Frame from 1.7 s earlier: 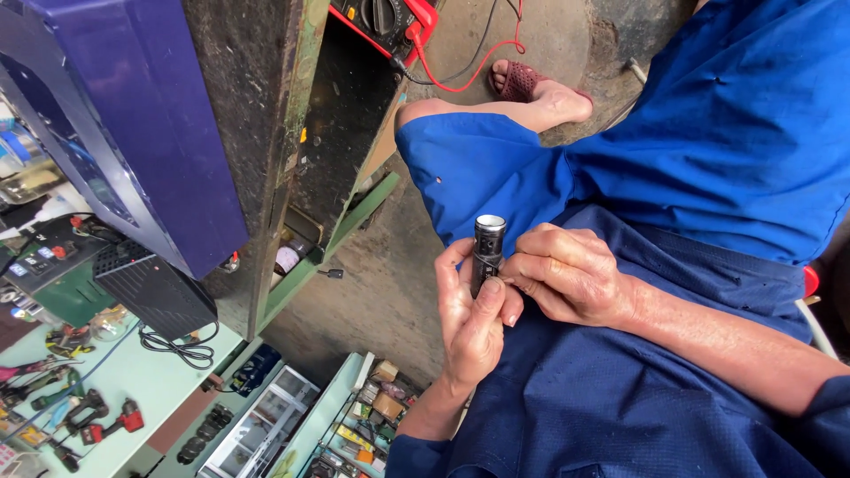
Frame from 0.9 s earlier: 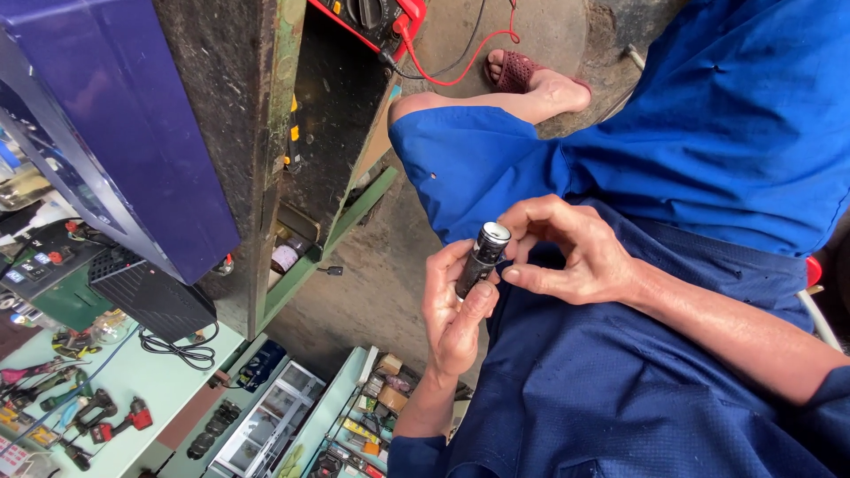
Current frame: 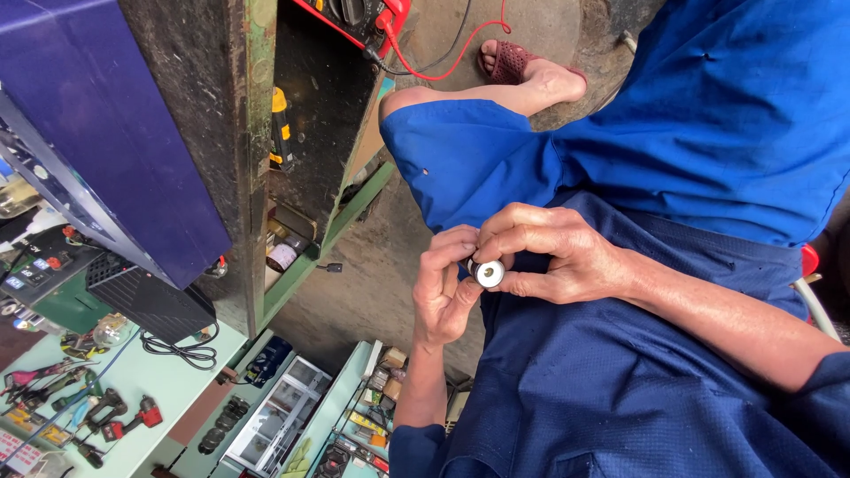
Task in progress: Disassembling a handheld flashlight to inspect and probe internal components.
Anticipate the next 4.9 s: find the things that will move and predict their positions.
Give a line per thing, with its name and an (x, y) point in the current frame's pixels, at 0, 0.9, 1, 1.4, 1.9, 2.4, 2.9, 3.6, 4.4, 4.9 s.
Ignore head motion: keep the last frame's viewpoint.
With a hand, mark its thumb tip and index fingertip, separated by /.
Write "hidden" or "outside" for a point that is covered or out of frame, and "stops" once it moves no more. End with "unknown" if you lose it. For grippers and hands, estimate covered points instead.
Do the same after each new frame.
small black flashlight body: (486, 270) (477, 262) (476, 261) (461, 261) (450, 263) (450, 278) (437, 287) (374, 320) (382, 307) (337, 333)
left hand: (482, 278)/(479, 248) (479, 272)/(470, 241) (476, 267)/(465, 238) (466, 268)/(467, 235) (463, 277)/(462, 229) (456, 292)/(467, 252) (448, 302)/(447, 264) (374, 318)/(366, 299) (387, 313)/(375, 293) (339, 340)/(327, 324)
right hand: (488, 283)/(479, 261) (490, 277)/(489, 253) (490, 273)/(487, 253) (480, 265)/(479, 247) (468, 269)/(473, 272) (461, 285)/(471, 248) (455, 300)/(452, 262) outside outside unknown

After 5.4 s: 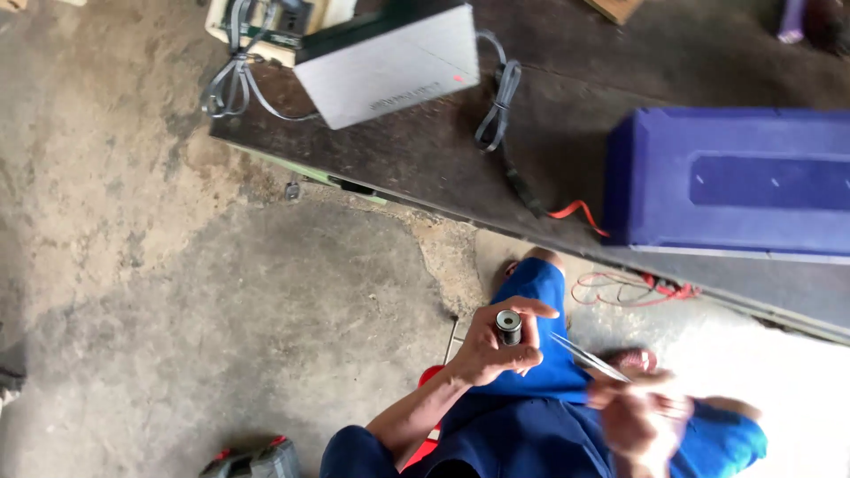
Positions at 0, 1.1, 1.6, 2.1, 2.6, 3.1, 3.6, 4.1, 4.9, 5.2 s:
small black flashlight body: (507, 328) (666, 399) (690, 406) (699, 405) (685, 400) (682, 400) stops
metal tweezers: (595, 362) (694, 410) (707, 424) (705, 419) (697, 415) (696, 413) (693, 414) (689, 410) (702, 413) (704, 414)
left hand: (540, 360)/(548, 319) (681, 424)/(673, 385) (695, 423)/(695, 394) (706, 424)/(700, 392) (695, 420)/(683, 391) (690, 420)/(679, 392) (693, 419)/(678, 393) (685, 416)/(669, 392) (688, 425)/(676, 397) (684, 423)/(675, 395)
right hand: (643, 387)/(631, 391) (691, 408)/(678, 402) (704, 423)/(699, 420) (704, 420)/(701, 417) (696, 413)/(691, 407) (697, 415)/(693, 418) (693, 413)/(692, 417) (689, 410)/(688, 414) (703, 415)/(698, 412) (706, 413)/(700, 409)

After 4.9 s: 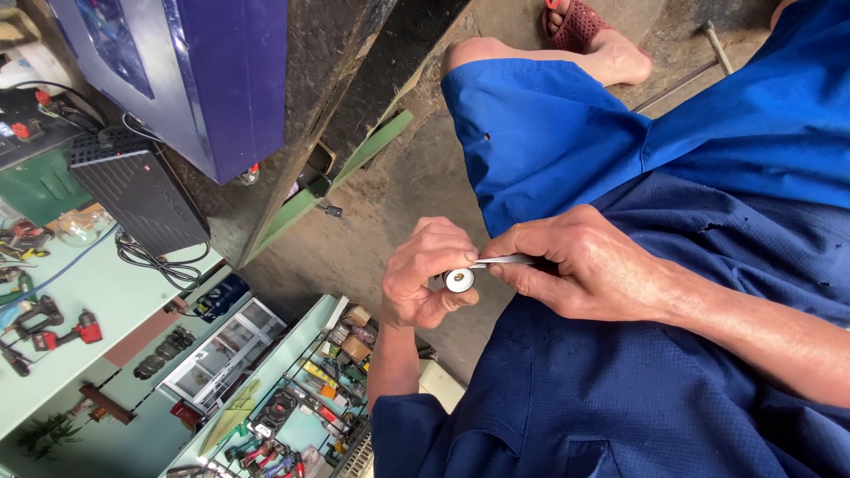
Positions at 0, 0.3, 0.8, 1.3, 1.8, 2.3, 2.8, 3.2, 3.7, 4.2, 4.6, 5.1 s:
small black flashlight body: (456, 279) (457, 277) (464, 252) (427, 247) (388, 280) (382, 286) (389, 275) (414, 282) (439, 274) (446, 270) (448, 272) (447, 277)
metal tweezers: (511, 260) (511, 261) (528, 236) (517, 242) (465, 264) (458, 266) (471, 248) (485, 229) (484, 264) (486, 261) (490, 262) (489, 268)
left hand: (480, 302)/(476, 257) (483, 297)/(476, 254) (418, 244)/(449, 221) (392, 230)/(424, 212) (345, 267)/(382, 245) (338, 273)/(376, 254) (340, 283)/(360, 253) (445, 283)/(413, 261) (473, 288)/(448, 242) (476, 280)/(454, 243) (478, 282)/(456, 247) (478, 280)/(459, 258)
right hand: (501, 270)/(489, 273) (499, 267)/(481, 270) (514, 243)/(486, 240) (482, 272)/(455, 225) (431, 299)/(406, 266) (428, 304)/(404, 274) (449, 273)/(424, 250) (474, 228)/(457, 232) (476, 277)/(469, 277) (474, 269)/(471, 274) (470, 270)/(471, 278) (470, 278)/(476, 278)

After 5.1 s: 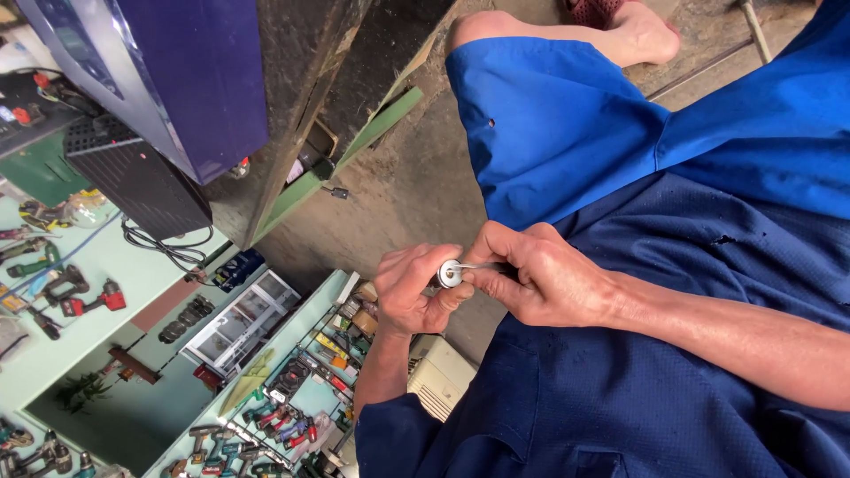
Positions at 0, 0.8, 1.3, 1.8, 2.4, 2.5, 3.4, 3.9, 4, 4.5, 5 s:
small black flashlight body: (446, 275) (446, 276) (444, 272) (445, 269) (446, 267) (448, 269) (455, 267) (446, 268) (443, 263) (439, 253) (450, 254)
metal tweezers: (490, 268) (488, 268) (489, 264) (491, 263) (495, 255) (498, 254) (505, 251) (499, 256) stops
left hand: (479, 279)/(460, 255) (478, 287)/(465, 258) (478, 288)/(454, 258) (471, 286)/(456, 250) (455, 290)/(442, 240) (457, 291)/(444, 243) (468, 281)/(462, 251) (460, 284)/(452, 249) (455, 280)/(447, 242) (443, 272)/(444, 233) (467, 266)/(453, 235)
right hand: (469, 278)/(476, 278) (468, 279)/(480, 280) (471, 278)/(480, 278) (471, 274)/(487, 274) (474, 264)/(470, 273) (474, 261)/(468, 273) (486, 262)/(468, 258) (485, 267)/(459, 256) (486, 263)/(460, 252) (485, 258)/(457, 245) (486, 265)/(463, 247)

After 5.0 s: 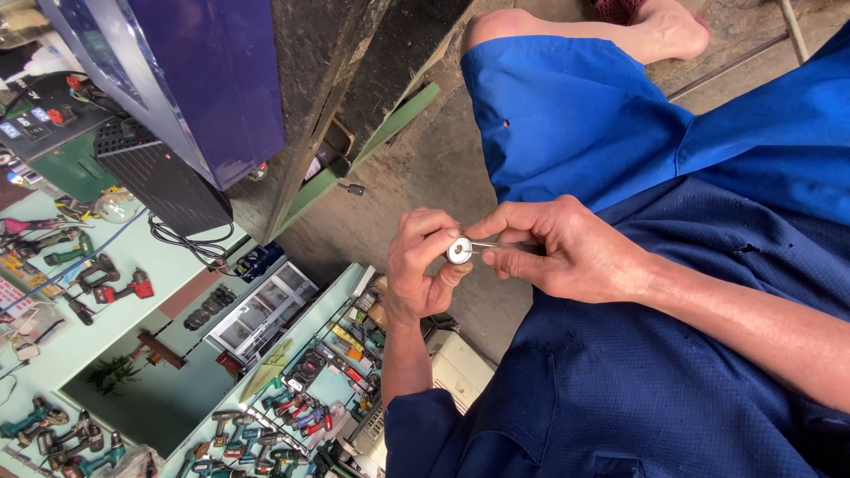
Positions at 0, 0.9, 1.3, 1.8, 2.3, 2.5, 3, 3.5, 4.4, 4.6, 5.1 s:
left hand: (474, 262)/(460, 230) (486, 270)/(475, 236) (493, 274)/(482, 241) (491, 268)/(484, 241) (491, 280)/(470, 245) (487, 273)/(477, 240) (484, 271)/(475, 241) (490, 275)/(479, 240) (487, 272)/(480, 235) stops
right hand: (493, 261)/(469, 242) (489, 256)/(498, 263) (494, 263)/(504, 268) (492, 262)/(504, 264) (507, 266)/(510, 271) (501, 256)/(512, 267) (496, 261)/(504, 267) (501, 261)/(510, 262) (504, 254)/(531, 271) (501, 256)/(522, 270) (502, 256)/(509, 268)

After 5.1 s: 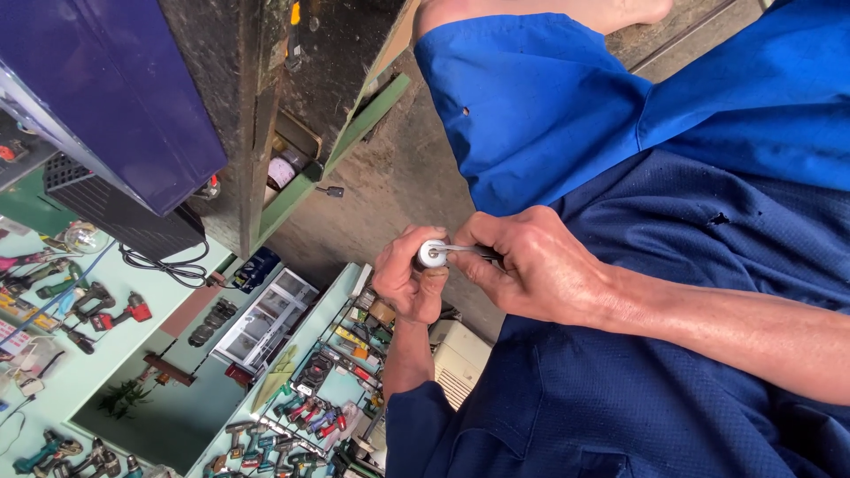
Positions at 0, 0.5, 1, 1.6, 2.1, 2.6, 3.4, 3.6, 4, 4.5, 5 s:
small black flashlight body: (430, 254) (427, 262) (430, 265) (435, 264) (438, 268) (437, 266) (436, 262) (435, 264) (409, 258) (430, 263) (436, 267)
metal tweezers: (474, 250) (464, 254) (470, 258) (477, 258) (469, 262) (479, 258) (479, 255) (480, 255) (498, 211) (520, 203) (530, 186)
left hand: (447, 270)/(444, 236) (446, 279)/(427, 244) (455, 280)/(439, 248) (449, 280)/(445, 246) (462, 280)/(457, 253) (459, 276)/(454, 246) (454, 256)/(455, 244) (464, 285)/(450, 248) (406, 283)/(402, 239) (446, 281)/(432, 251) (455, 278)/(435, 253)
right hand: (460, 254)/(470, 265) (459, 257)/(487, 271) (459, 264)/(489, 277) (463, 261)/(472, 267) (466, 264)/(489, 271) (468, 264)/(482, 273) (464, 263)/(473, 271) (466, 264)/(471, 274) (490, 223)/(472, 210) (499, 226)/(490, 196) (508, 196)/(508, 188)

